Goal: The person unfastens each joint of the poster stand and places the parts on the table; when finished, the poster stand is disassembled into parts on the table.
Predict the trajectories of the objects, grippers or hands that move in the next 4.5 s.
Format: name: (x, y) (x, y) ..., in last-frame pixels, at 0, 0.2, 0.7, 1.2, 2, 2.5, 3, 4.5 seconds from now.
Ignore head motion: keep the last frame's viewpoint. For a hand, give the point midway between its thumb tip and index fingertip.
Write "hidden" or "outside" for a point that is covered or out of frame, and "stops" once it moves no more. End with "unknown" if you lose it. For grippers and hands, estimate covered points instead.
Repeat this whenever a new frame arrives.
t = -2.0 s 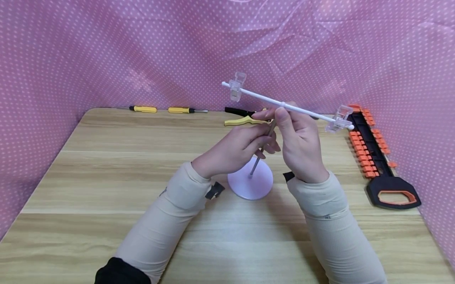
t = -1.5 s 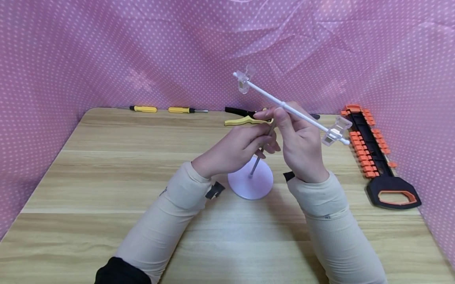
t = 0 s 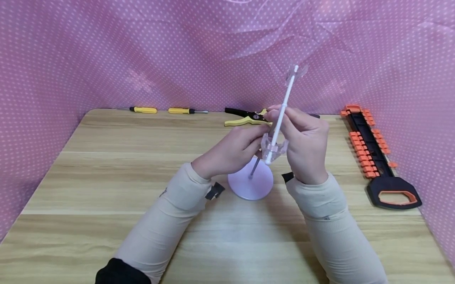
white crossbar with clear clips: (284, 106) (285, 106) (284, 105) (288, 104) (293, 118) (286, 142) (277, 153) (276, 158)
right hand: (268, 111) (267, 110) (269, 109) (271, 108) (283, 123) (281, 146) (273, 155) (277, 161)

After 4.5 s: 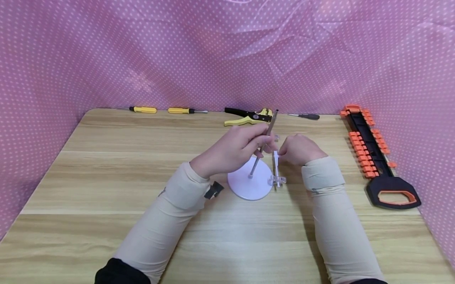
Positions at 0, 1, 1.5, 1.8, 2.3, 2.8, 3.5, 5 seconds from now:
left hand: (268, 142) (269, 139) (270, 140) (267, 154) (253, 169) (248, 176) stops
right hand: (277, 161) (274, 111) (267, 124) (266, 125) (265, 127) (263, 128) (260, 130) (258, 130)

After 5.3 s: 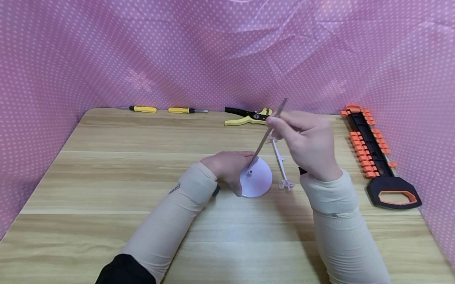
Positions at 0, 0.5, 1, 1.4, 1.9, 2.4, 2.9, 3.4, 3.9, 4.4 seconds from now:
metal rod: (268, 133) (277, 128) (280, 129) (281, 131) (284, 134) (284, 137) (283, 137) (283, 139) (283, 141) (282, 145)
right hand: (266, 121) (277, 112) (278, 108) (283, 100) (291, 91) (290, 92) (289, 94) (288, 97) (286, 100) (283, 104)

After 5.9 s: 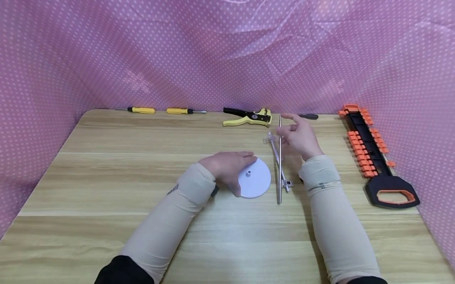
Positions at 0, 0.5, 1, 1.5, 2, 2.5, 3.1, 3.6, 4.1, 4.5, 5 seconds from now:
metal rod: (280, 159) (280, 161) (280, 165) (280, 169) (280, 170) (281, 170) (282, 172) stops
right hand: (276, 122) (275, 125) (273, 130) (273, 136) (273, 136) (273, 137) (274, 138) (275, 137) (279, 134) stops

